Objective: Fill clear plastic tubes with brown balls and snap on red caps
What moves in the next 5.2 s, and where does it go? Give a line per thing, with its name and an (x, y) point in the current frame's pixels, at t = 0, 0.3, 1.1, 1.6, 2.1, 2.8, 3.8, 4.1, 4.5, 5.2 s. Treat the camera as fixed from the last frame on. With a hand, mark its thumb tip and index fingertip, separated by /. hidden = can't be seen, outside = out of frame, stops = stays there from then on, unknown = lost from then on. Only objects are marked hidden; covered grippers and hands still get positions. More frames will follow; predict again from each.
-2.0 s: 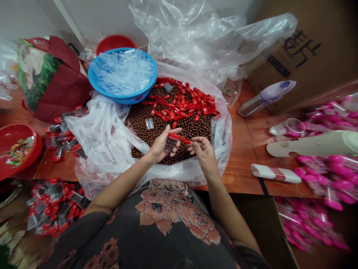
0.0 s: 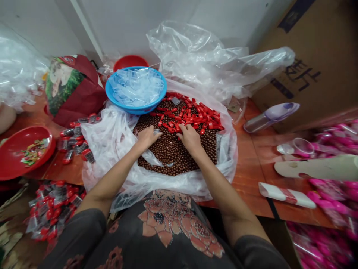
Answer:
clear plastic tube: (157, 132) (163, 144) (189, 143) (191, 148) (189, 153) (186, 160) (174, 164) hidden hidden hidden
red plastic cap: (190, 139) (200, 142) (204, 161) (212, 147) (196, 145) (185, 149) (173, 156) hidden hidden hidden
left hand: (160, 133)/(154, 129) (162, 147)/(167, 139) (189, 148)/(190, 142) (191, 154)/(192, 146) (191, 158)/(194, 151) (178, 139)/(189, 151) (174, 146)/(179, 149) (122, 120)/(128, 122) (145, 105)/(148, 105) (153, 102)/(156, 94)
right hand: (180, 133)/(180, 126) (200, 139)/(202, 133) (206, 166)/(203, 159) (209, 152)/(210, 144) (199, 153)/(198, 144) (182, 164)/(189, 149) (169, 169)/(172, 149) (174, 156)/(176, 141) (173, 138)/(168, 131) (178, 142)/(177, 141)

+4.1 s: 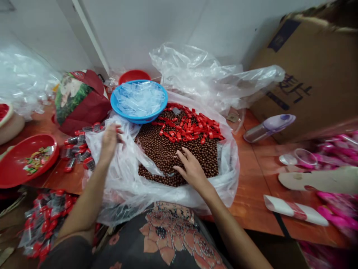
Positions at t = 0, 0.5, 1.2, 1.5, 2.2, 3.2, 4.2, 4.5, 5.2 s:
clear plastic tube: hidden hidden hidden (163, 104) (161, 133) (177, 160) (195, 162) (196, 161) (194, 163)
red plastic cap: hidden hidden (176, 141) (197, 150) (201, 155) (211, 166) (204, 164) (206, 160) (204, 160)
left hand: (126, 130)/(131, 131) (147, 116)/(150, 116) (155, 113)/(157, 105) (162, 111)/(167, 100) (160, 137)/(167, 129) (175, 162)/(177, 158) (192, 166)/(194, 161) (194, 167)/(193, 161) (190, 167)/(191, 162)
right hand: (175, 166)/(177, 150) (175, 147)/(169, 140) (179, 151)/(178, 151) (195, 153)/(194, 153) (199, 157)/(205, 146) (210, 167)/(216, 156) (206, 166)/(206, 157) (208, 164)/(209, 154) (208, 163)/(210, 150)

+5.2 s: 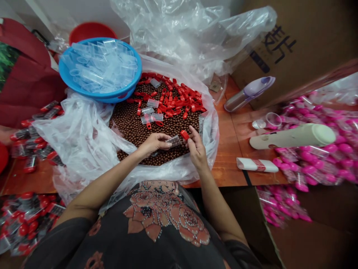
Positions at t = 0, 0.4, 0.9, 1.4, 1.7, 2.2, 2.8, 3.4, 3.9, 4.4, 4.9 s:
clear plastic tube: (175, 140) (175, 139) (174, 147) (162, 153) (163, 152) (161, 153) hidden hidden hidden hidden hidden
red plastic cap: (185, 136) (182, 136) (176, 139) (168, 144) (163, 143) (161, 145) hidden hidden hidden hidden hidden
clear plastic tube: (147, 119) (147, 119) (147, 119) (147, 119) (147, 119) (147, 119) (147, 119) (145, 120) (158, 138) (173, 136) (165, 139)
left hand: (172, 146)/(172, 140) (172, 145)/(171, 139) (175, 144)/(170, 143) (164, 138)/(169, 136) (162, 133)/(169, 135) (157, 135)/(167, 138) (45, 105)/(46, 107) (144, 122)/(145, 118) (159, 138)/(160, 137) (172, 139)/(172, 135) (166, 143)/(163, 138)
right hand: (189, 139)/(190, 125) (186, 141)/(183, 130) (168, 153)/(175, 133) (173, 144)/(173, 135) (158, 158)/(164, 136) (158, 158)/(158, 140) (158, 142)/(158, 126) (157, 120)/(153, 116) (183, 128)/(178, 120) (198, 140)/(192, 130) (177, 129)/(171, 125)

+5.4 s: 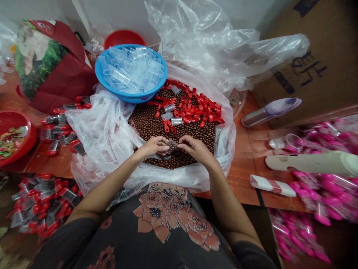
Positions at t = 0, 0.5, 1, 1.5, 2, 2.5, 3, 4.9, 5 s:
clear plastic tube: (171, 146) (162, 141) (174, 145) (175, 148) (176, 151) (179, 152) (177, 150) hidden hidden
red plastic cap: (172, 129) (170, 127) (187, 141) (188, 147) (188, 152) (187, 151) (186, 148) hidden hidden
left hand: (171, 149)/(169, 144) (163, 143)/(163, 139) (175, 148)/(177, 141) (177, 152)/(181, 144) (178, 154)/(182, 148) (181, 152)/(183, 144) (181, 155)/(182, 142) (78, 75)/(79, 77) (92, 80)/(88, 79)
right hand: (179, 145)/(178, 145) (170, 130)/(168, 125) (185, 141)/(187, 141) (186, 151)/(187, 147) (187, 156)/(187, 151) (185, 159)/(188, 149) (186, 151)/(188, 141) (175, 129)/(170, 122) (178, 126)/(172, 120)

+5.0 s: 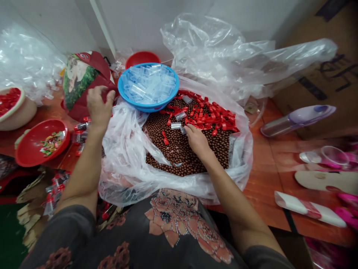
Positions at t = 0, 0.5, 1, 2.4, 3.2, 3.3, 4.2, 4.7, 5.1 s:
clear plastic tube: (184, 130) (165, 134) (171, 139) (205, 147) (196, 150) (196, 151) (193, 154) (191, 162) (192, 164)
red plastic cap: (165, 139) (165, 139) (203, 139) (224, 143) (205, 145) (205, 146) (199, 148) (194, 149) (194, 155)
left hand: (116, 94)/(113, 92) (167, 134)/(167, 131) (173, 139)/(174, 138) (204, 151)/(205, 144) (198, 155)/(203, 147) (197, 155)/(204, 148) (197, 158)/(202, 152) (192, 143)/(198, 151) (191, 147)/(194, 152)
right hand: (189, 133)/(184, 127) (171, 141)/(168, 134) (203, 145)/(201, 138) (220, 151)/(222, 140) (205, 157)/(205, 144) (205, 158)/(203, 145) (204, 160)/(201, 146) (189, 166)/(195, 151) (188, 166)/(196, 148)

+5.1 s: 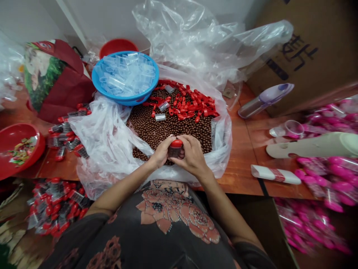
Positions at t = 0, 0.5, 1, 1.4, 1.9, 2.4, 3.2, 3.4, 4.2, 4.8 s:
clear plastic tube: (161, 117) (161, 117) (161, 117) (162, 116) (162, 131) (174, 131) (192, 131) (195, 132) (182, 132) (176, 145)
red plastic cap: hidden hidden hidden hidden (194, 130) (200, 140) (205, 134) (207, 134) (189, 130) (178, 139)
left hand: (174, 136)/(178, 141) (171, 135)/(174, 147) unknown
right hand: (173, 155)/(178, 137) (166, 156)/(168, 139) (175, 134)/(172, 125) (174, 118)/(176, 111) (197, 131)/(192, 126) (198, 142)/(200, 138) (207, 137)/(206, 130) (208, 137)/(208, 130) (194, 136)/(188, 128) (174, 151)/(177, 134)

